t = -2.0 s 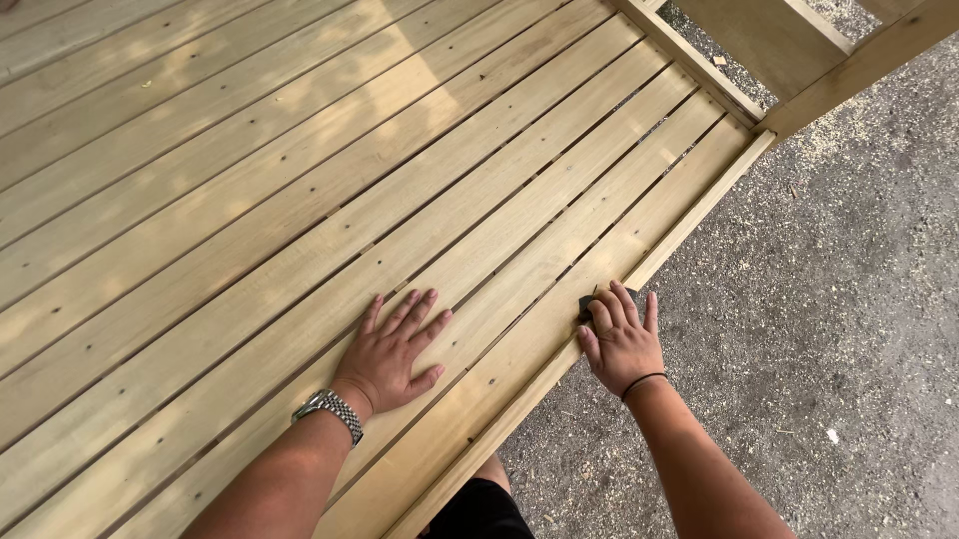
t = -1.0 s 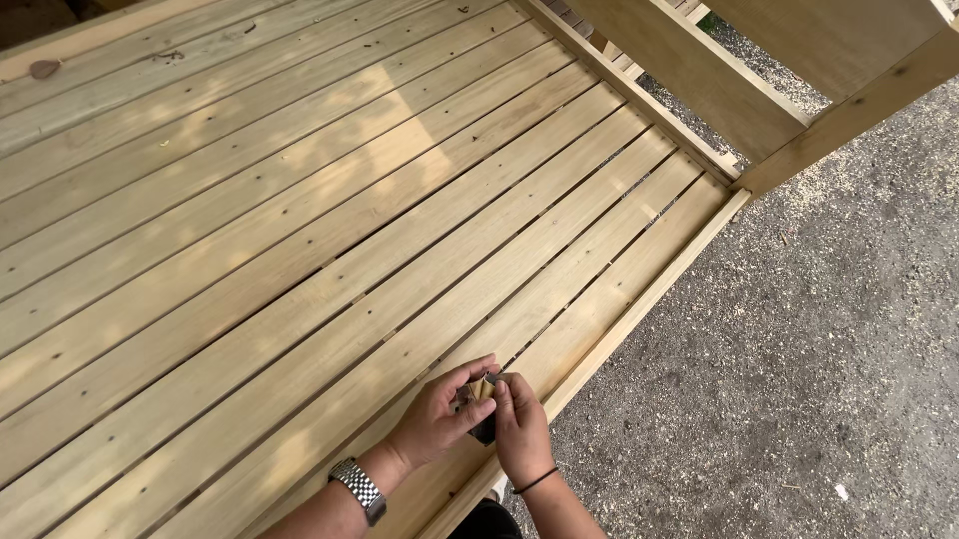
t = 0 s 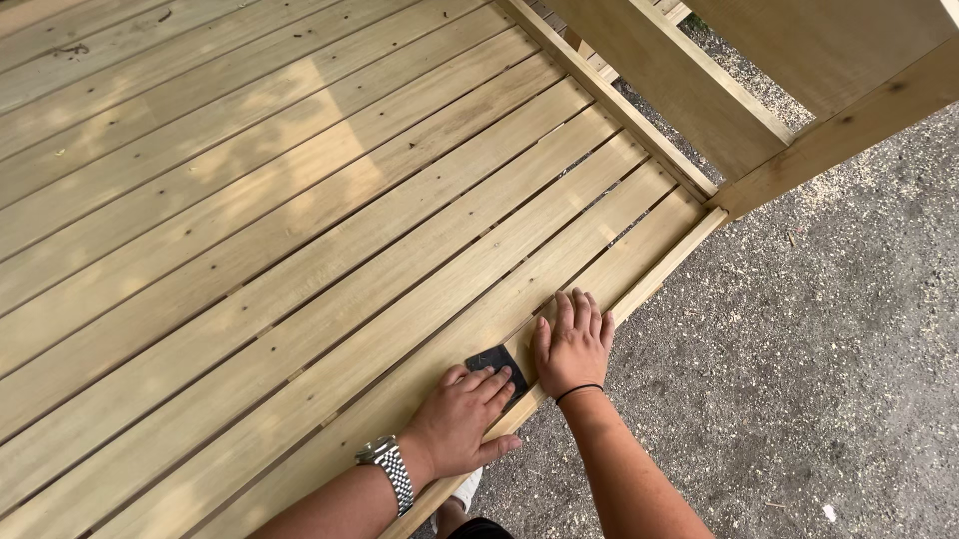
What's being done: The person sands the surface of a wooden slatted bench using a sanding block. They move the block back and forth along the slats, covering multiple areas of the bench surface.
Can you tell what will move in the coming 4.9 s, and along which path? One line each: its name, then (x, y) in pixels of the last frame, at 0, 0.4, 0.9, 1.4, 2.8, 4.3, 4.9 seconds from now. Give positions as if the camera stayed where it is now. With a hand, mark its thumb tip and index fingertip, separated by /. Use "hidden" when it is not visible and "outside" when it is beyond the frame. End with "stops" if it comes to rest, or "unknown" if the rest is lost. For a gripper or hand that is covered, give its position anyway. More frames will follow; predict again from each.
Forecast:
folded black sandpaper pad: (496, 374) (518, 351) (522, 360) (493, 389) (404, 469) (501, 382) (520, 359)
left hand: (517, 443)/(502, 385) (549, 423)/(531, 367) (543, 413)/(532, 373) (516, 439)/(504, 396) (421, 511)/(423, 470) (517, 424)/(511, 390) (548, 407)/(537, 375)

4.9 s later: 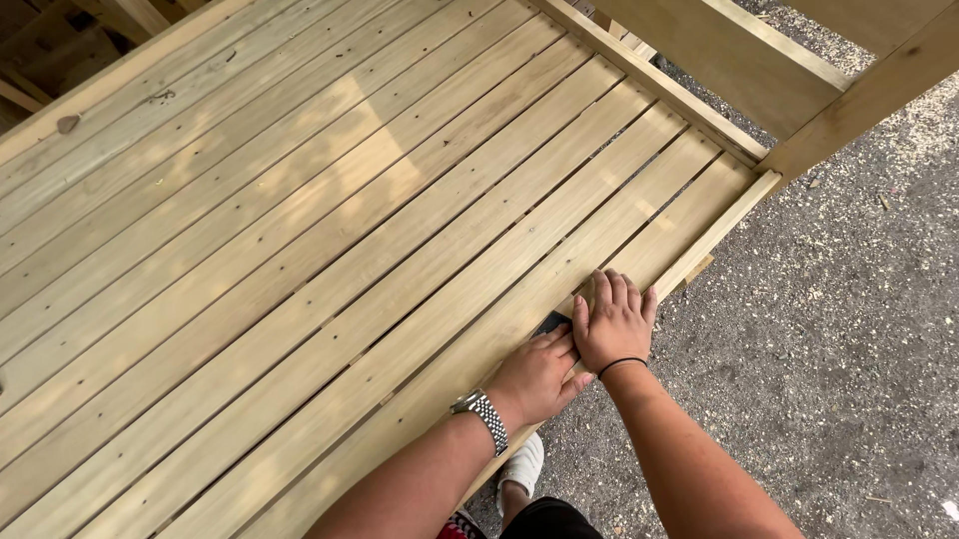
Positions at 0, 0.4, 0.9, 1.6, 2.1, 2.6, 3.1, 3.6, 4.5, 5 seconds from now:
folded black sandpaper pad: (556, 334) (518, 386) (565, 319) (555, 322) (592, 284) (634, 250) (659, 219) (664, 211) (674, 185) (663, 143)
left hand: (586, 378)/(575, 348) (540, 434)/(532, 391) (475, 362)/(471, 308) (430, 352)/(422, 305) (450, 320)/(441, 276) (504, 285)/(491, 234) (506, 283)/(491, 231) (506, 272)/(489, 219) (509, 264)/(492, 208) (507, 259)/(491, 204)
right hand: (577, 300)/(599, 270) (585, 297)/(611, 268) (538, 349)/(572, 315) (505, 350)/(561, 321) (540, 316)/(591, 289) (590, 275)/(638, 249) (612, 246)/(659, 220) (618, 243)/(670, 214) (627, 223)/(674, 193) (623, 178)/(661, 144)

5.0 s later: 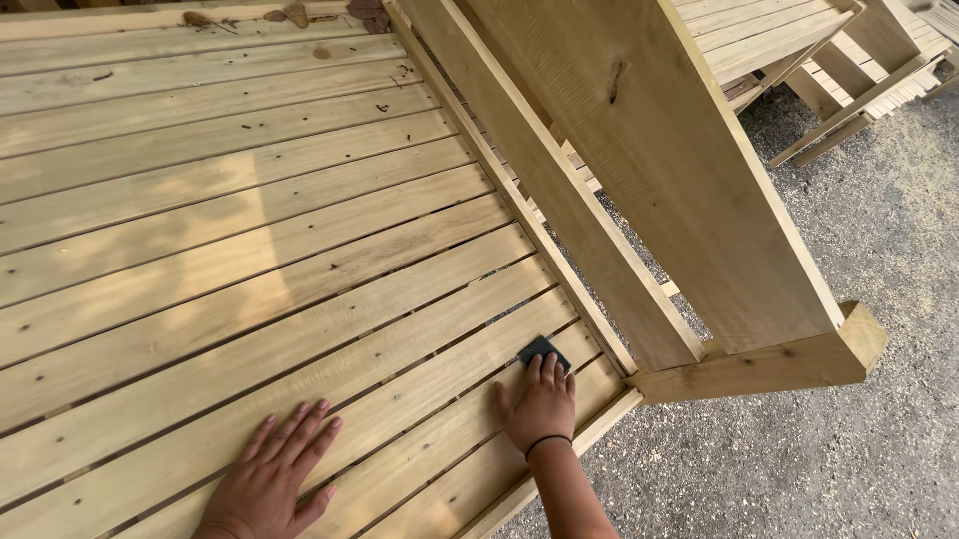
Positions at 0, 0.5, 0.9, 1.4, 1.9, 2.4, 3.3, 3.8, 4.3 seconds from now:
folded black sandpaper pad: (544, 358) (543, 342) (568, 350) (485, 388) (451, 418) (445, 422) (365, 493) (423, 443) (481, 374)
left hand: (334, 485)/(332, 416) (323, 483)/(318, 418) (315, 493)/(313, 422) (314, 495)/(314, 425) (312, 494)/(311, 424) (313, 493)/(310, 424) (307, 480)/(311, 419) (318, 471)/(321, 410) (316, 471)/(316, 409)
right hand: (498, 385)/(543, 356) (503, 364)/(542, 337) (524, 367)/(564, 342) (465, 421)/(490, 385) (441, 464)/(451, 416) (435, 468)/(447, 423) (353, 535)/(365, 472) (402, 489)/(430, 439) (447, 420)/(485, 378)

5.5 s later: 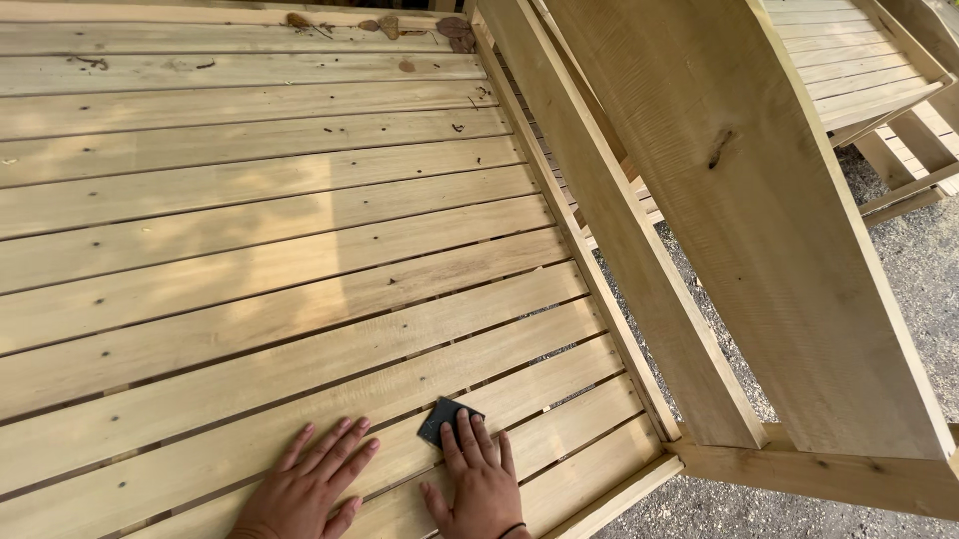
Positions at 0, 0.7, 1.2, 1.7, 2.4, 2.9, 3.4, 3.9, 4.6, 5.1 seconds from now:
folded black sandpaper pad: (451, 424) (569, 382) (506, 405) (354, 475) (388, 462) outside (293, 507) (300, 486) (328, 453) (306, 466)
left hand: (362, 500)/(370, 436) (370, 504)/(384, 443) (355, 501)/(364, 439) (82, 499)/(59, 438) outside outside outside outside outside outside
right hand: (436, 482)/(458, 432) (543, 413)/(566, 378) (486, 446)/(509, 404) outside/(357, 485) (348, 505)/(393, 453) outside/(214, 523) outside/(288, 479) (314, 513)/(300, 460) (335, 462)/(324, 450) (308, 479)/(297, 465)

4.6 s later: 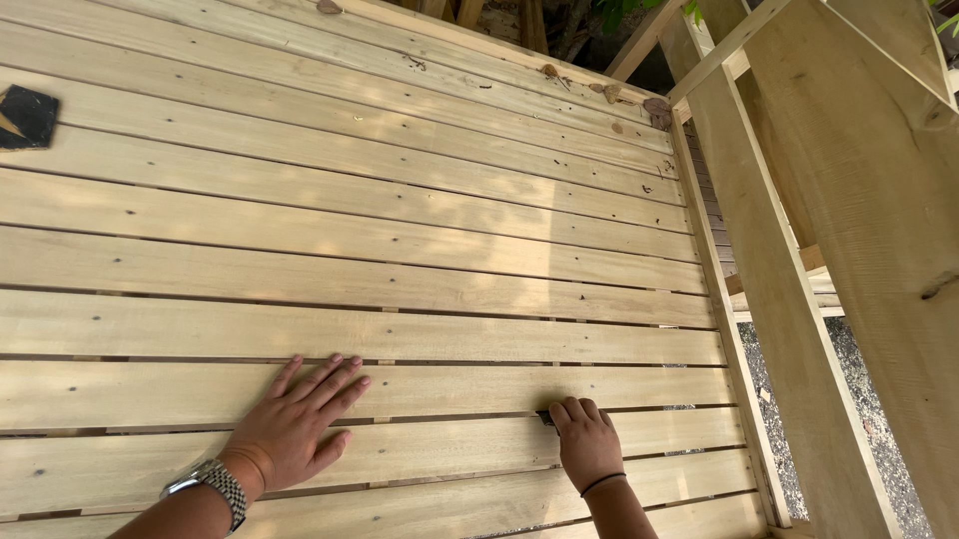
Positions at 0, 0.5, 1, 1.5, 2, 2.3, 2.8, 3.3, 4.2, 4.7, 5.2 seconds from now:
folded black sandpaper pad: (554, 416) (539, 420) (507, 425) (496, 427) (592, 432) (571, 413) (562, 419) (539, 408) (565, 403) (518, 397) (571, 396)
right hand: (559, 425)/(552, 413) (539, 430)/(532, 416) (535, 435)/(525, 417) (504, 446)/(494, 424) (597, 426)/(608, 415) (569, 407)/(578, 406) (569, 425)/(573, 412) (547, 413)/(545, 406) (553, 407)/(561, 405) (534, 398)/(547, 393) (569, 401)/(577, 394)

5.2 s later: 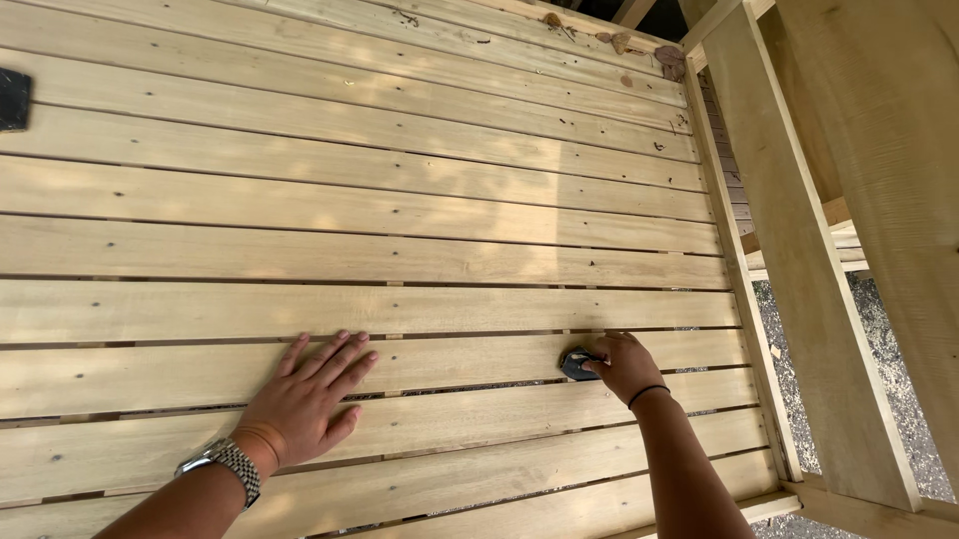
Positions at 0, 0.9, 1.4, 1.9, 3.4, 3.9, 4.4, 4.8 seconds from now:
folded black sandpaper pad: (581, 364) (618, 362) (590, 341) (564, 337) (541, 338) (633, 310) (652, 304) (443, 301)
left hand: (359, 406)/(372, 350) (368, 408)/(379, 353) (362, 408)/(363, 344) (365, 411)/(368, 344) (396, 367)/(373, 317) (398, 363)/(372, 314) (440, 359)/(426, 304) (439, 353)/(411, 296)
right hand: (579, 369)/(587, 362) (607, 373)/(606, 354) (592, 359)/(589, 337) (552, 347)/(547, 322) (511, 372)/(530, 335) (600, 316)/(623, 296) (627, 313)/(641, 290) (430, 341)/(435, 300)

